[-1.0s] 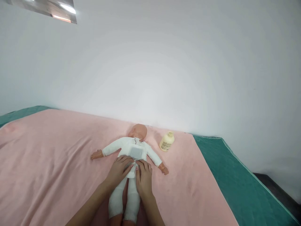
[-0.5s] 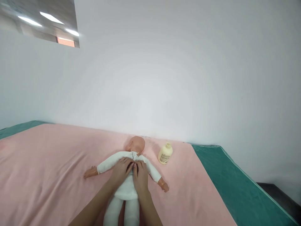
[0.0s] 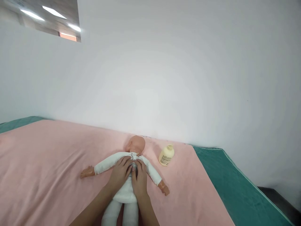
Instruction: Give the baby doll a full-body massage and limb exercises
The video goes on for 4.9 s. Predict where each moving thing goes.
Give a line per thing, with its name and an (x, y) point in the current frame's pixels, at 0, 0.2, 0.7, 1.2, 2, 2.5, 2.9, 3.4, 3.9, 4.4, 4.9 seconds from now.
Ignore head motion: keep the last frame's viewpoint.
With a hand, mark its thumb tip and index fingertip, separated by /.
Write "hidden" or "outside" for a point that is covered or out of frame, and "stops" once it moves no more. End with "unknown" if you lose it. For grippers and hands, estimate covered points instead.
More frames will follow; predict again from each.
left hand: (130, 165)/(134, 161) (131, 165)/(134, 162) (130, 165)/(133, 158) (129, 165)/(131, 159) (125, 187)/(127, 194) (118, 187)/(125, 186) unknown
right hand: (135, 167)/(134, 161) (134, 166)/(133, 161) (134, 166)/(133, 158) (136, 167)/(135, 159) (136, 190)/(128, 194) (137, 192)/(131, 189) unknown

